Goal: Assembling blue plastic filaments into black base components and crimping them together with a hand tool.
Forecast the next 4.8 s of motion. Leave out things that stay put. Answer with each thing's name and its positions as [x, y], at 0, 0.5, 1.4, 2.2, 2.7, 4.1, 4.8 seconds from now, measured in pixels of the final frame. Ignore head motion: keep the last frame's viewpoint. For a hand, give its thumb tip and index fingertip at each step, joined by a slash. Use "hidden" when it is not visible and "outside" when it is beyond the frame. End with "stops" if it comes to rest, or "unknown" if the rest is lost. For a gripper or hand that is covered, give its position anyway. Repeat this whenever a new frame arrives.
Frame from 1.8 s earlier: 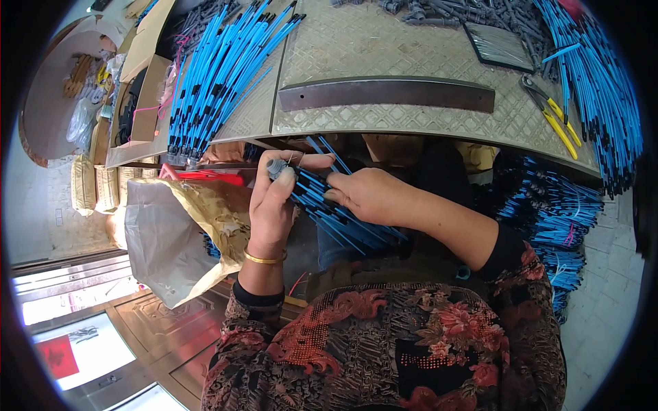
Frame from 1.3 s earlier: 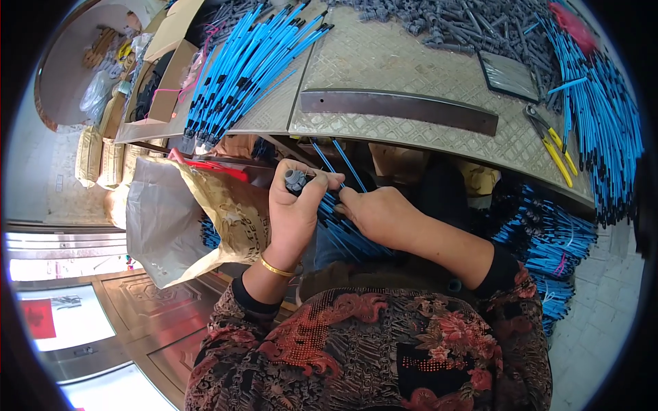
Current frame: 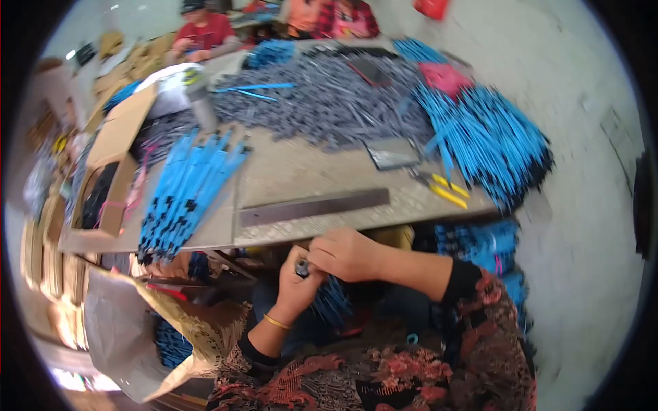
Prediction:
blue rib bundle with gray hub: [325, 296] [348, 310] [340, 312] [338, 297] [336, 298] [330, 301] [325, 304]
yellow-handled pliers: [437, 185] [436, 189] [399, 302] [384, 275] [379, 275] [379, 310] [372, 312]
left hand: [326, 268]/[317, 265] [349, 282]/[342, 282] [338, 286]/[330, 286] [352, 298]/[343, 294] [349, 300]/[339, 294] [352, 315]/[344, 296] [350, 323]/[342, 301]
right hand: [319, 268]/[321, 261] [426, 197]/[432, 187] [408, 309]/[406, 303] [405, 276]/[391, 267] [397, 274]/[382, 266] [393, 321]/[380, 316] [396, 321]/[374, 304]

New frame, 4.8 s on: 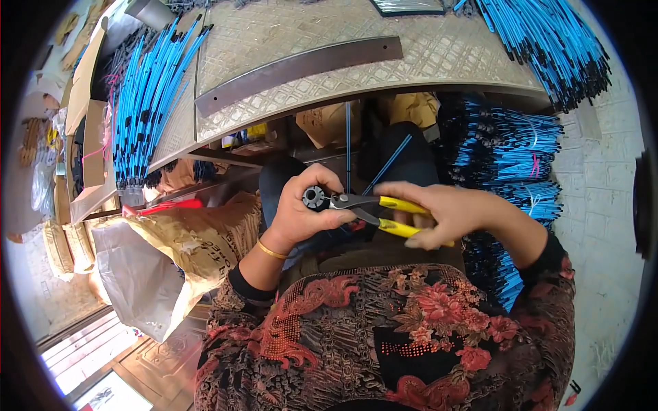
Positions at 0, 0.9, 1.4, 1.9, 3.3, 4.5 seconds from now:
blue rib bundle with gray hub: [317, 199] [330, 205] [329, 198] [329, 198] [303, 212] [322, 204]
yellow-handled pliers: [382, 213] [397, 213] [395, 204] [394, 198] [340, 177] [373, 173]
left hand: [351, 227]/[340, 193] [364, 228]/[360, 199] [365, 209]/[357, 192] [365, 207]/[357, 193] [305, 195]/[293, 187] [328, 185]/[318, 160]
right hand: [416, 227]/[385, 200] [413, 218]/[418, 230] [407, 216]/[409, 223] [405, 222]/[414, 208] [349, 204]/[346, 188] [379, 200]/[381, 188]

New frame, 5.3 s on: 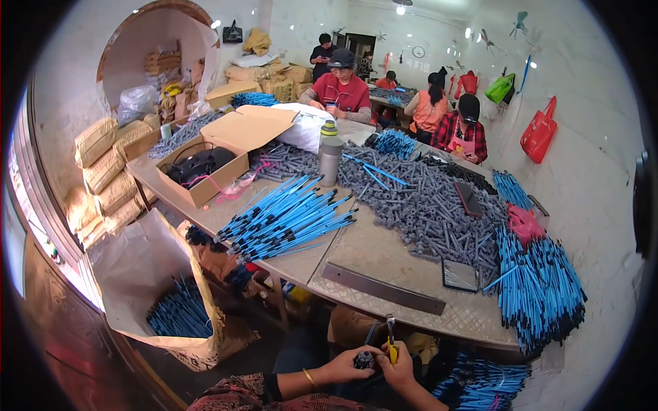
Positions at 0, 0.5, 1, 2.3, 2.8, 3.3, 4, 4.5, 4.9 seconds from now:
blue rib bundle with gray hub: [365, 363] [339, 352] [319, 345] [332, 352] [334, 351] [335, 351] [344, 353] stops
yellow-handled pliers: [392, 344] [361, 334] [340, 325] [374, 324] [365, 346] [362, 354] [373, 369] stops
left hand: [373, 372]/[381, 354] [348, 362]/[353, 345] [329, 352]/[334, 336] [344, 359]/[346, 344] [347, 358]/[349, 344] [346, 358]/[348, 343] [354, 360]/[357, 347] stops
right hand: [377, 355]/[387, 350] [347, 346]/[363, 337] [329, 340]/[341, 328] [346, 329]/[344, 324] [355, 353]/[353, 347] [358, 367]/[358, 359] [372, 381]/[370, 371] stops

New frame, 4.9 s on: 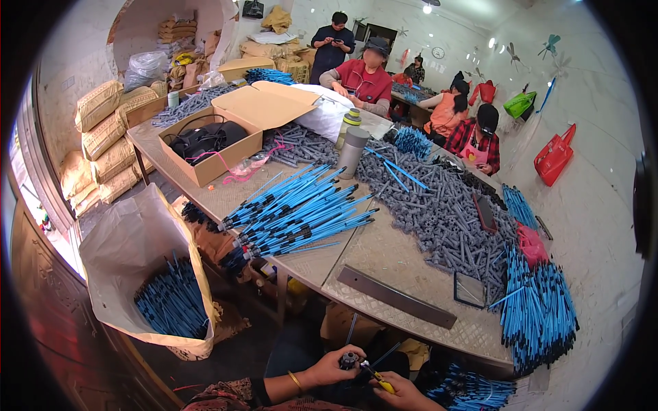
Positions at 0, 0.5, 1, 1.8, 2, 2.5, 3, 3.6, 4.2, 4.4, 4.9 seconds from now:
blue rib bundle with gray hub: [350, 364] [342, 359] [348, 373] [359, 395] [360, 394] [356, 396] [360, 371] [362, 373] [364, 373] [363, 361] [364, 357]
yellow-handled pliers: [378, 379] [381, 375] [380, 390] [380, 391] [384, 391] [387, 391] [379, 394] [389, 394] [386, 401] [392, 378] [394, 376]
right hand: [376, 392]/[374, 381] [379, 392]/[375, 384] [385, 407]/[378, 398] [382, 407]/[378, 399] [387, 407]/[382, 396] [391, 407]/[391, 394] [378, 409]/[376, 406] [391, 409]/[388, 391] [400, 408]/[374, 408] [397, 406]/[387, 398] [408, 400]/[406, 376]

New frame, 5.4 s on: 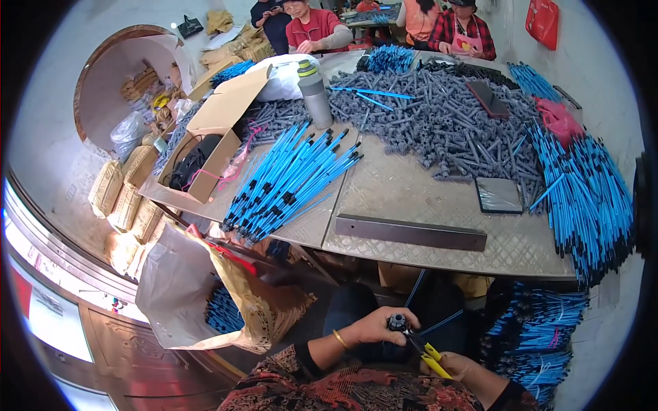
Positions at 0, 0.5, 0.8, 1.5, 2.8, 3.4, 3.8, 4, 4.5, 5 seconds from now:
blue rib bundle with gray hub: [397, 325] [398, 321] [403, 323] [389, 317] [392, 324] [398, 337] [403, 328] [408, 324] [361, 314] [352, 332]
yellow-handled pliers: [426, 352] [434, 336] [436, 343] [429, 334] [431, 340] [435, 326] [507, 261] [520, 256] [525, 260] [525, 260]
left hand: [407, 344]/[417, 325] [411, 336]/[415, 320] [410, 340]/[422, 319] [404, 338]/[412, 322] [404, 341]/[409, 331] [414, 327]/[415, 316] [424, 314]/[429, 300] [433, 315]/[435, 306] [346, 285]/[343, 282] [278, 283]/[291, 280]
right hand: [449, 359]/[430, 366] [445, 353]/[441, 324] [445, 358]/[434, 357] [440, 344]/[438, 350] [435, 353]/[436, 356] [439, 345]/[450, 334] [502, 290]/[509, 280] [519, 279]/[529, 269] [439, 364]/[427, 373] [438, 326]/[437, 297]

